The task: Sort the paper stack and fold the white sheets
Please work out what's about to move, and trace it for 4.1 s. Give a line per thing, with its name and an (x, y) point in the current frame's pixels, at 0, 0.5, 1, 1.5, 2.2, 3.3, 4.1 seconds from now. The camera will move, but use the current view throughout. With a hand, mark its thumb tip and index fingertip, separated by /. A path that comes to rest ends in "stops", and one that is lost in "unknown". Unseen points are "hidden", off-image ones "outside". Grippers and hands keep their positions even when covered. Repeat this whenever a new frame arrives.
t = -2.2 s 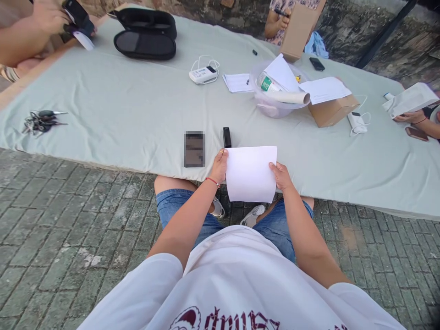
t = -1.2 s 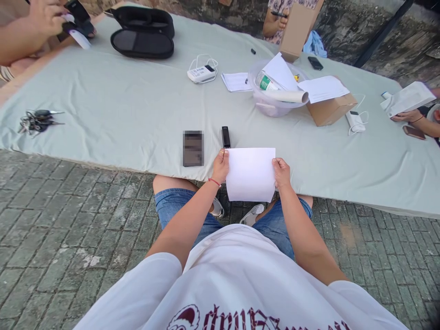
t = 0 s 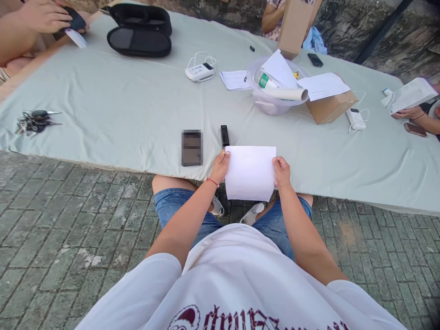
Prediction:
right hand: (274, 159)/(272, 162) (274, 159)/(272, 162) (274, 159)/(272, 162) (276, 158)/(273, 162) (274, 156)/(273, 156) (277, 152)/(272, 151) (273, 147)/(271, 147)

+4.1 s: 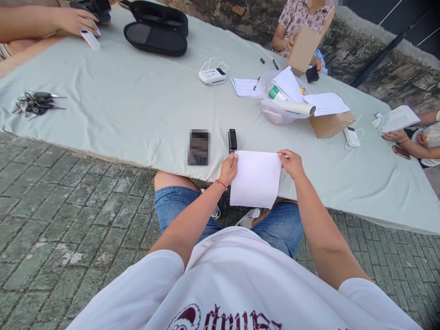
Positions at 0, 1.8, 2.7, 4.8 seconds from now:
right hand: (279, 154)/(276, 154) (295, 230)/(290, 232) (276, 174)/(276, 171) unknown

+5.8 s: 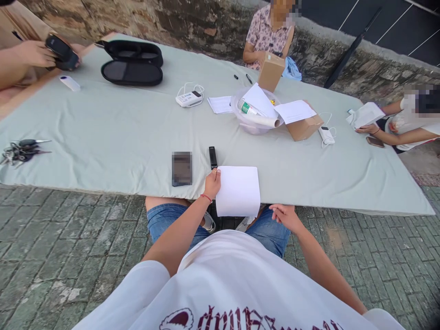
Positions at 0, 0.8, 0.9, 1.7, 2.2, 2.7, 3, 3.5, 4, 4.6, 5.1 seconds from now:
right hand: (274, 212)/(269, 210) (258, 172)/(257, 173) (258, 170)/(257, 171) (258, 166)/(257, 168) (258, 167)/(256, 170) (253, 172)/(249, 175) (253, 175)/(250, 176) stops

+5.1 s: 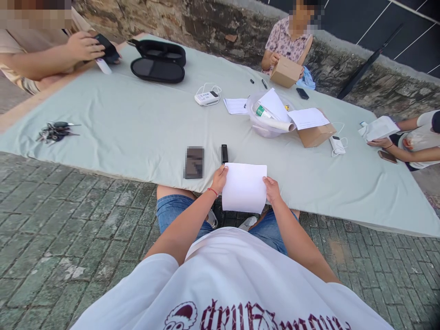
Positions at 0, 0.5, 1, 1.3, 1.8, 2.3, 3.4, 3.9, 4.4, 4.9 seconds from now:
left hand: (228, 166)/(230, 169) (229, 167)/(230, 171) (229, 167)/(231, 168) (229, 168)/(230, 168) (229, 165)/(231, 168) (229, 173)/(229, 174) stops

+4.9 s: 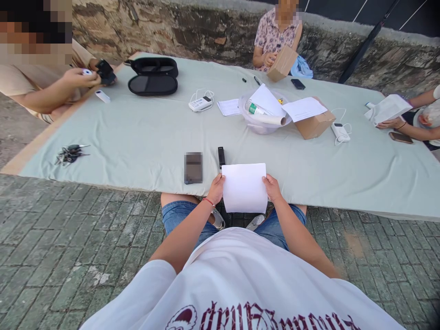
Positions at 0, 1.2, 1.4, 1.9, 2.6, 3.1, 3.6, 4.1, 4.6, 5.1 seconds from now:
left hand: (226, 175)/(226, 177) (225, 174)/(225, 177) (224, 174)/(225, 177) (225, 174)/(226, 177) (227, 194)/(232, 194) (227, 201)/(229, 199) (230, 201)/(232, 200) (234, 205)/(236, 207) stops
right hand: (263, 177)/(260, 179) (263, 176)/(260, 180) (263, 176)/(260, 180) (263, 176)/(260, 179) (265, 175)/(265, 177) (262, 177)/(261, 178) (266, 208)/(265, 210) (270, 204)/(270, 200) (235, 218)/(237, 212) (235, 217)/(237, 213)

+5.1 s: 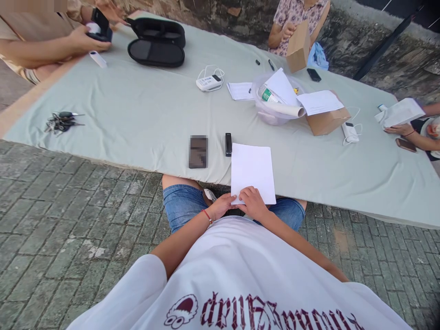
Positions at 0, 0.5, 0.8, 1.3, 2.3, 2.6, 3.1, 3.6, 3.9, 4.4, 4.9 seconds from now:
stack of white paper sheets: (252, 173) (250, 175) (249, 177) (248, 176) (249, 183) stops
left hand: (238, 195)/(240, 197) (234, 195)/(238, 197) (233, 196)/(235, 199) (231, 195)/(233, 196) (232, 191)/(233, 194) (231, 191)/(230, 197) (229, 192)/(228, 198) (230, 192)/(229, 198) stops
right hand: (237, 205)/(240, 202) (274, 194)/(270, 196) (271, 196)/(266, 197) (268, 196)/(265, 197) (267, 196)/(265, 200) (267, 196)/(265, 200) (268, 195)/(267, 201) (269, 193)/(267, 198) stops

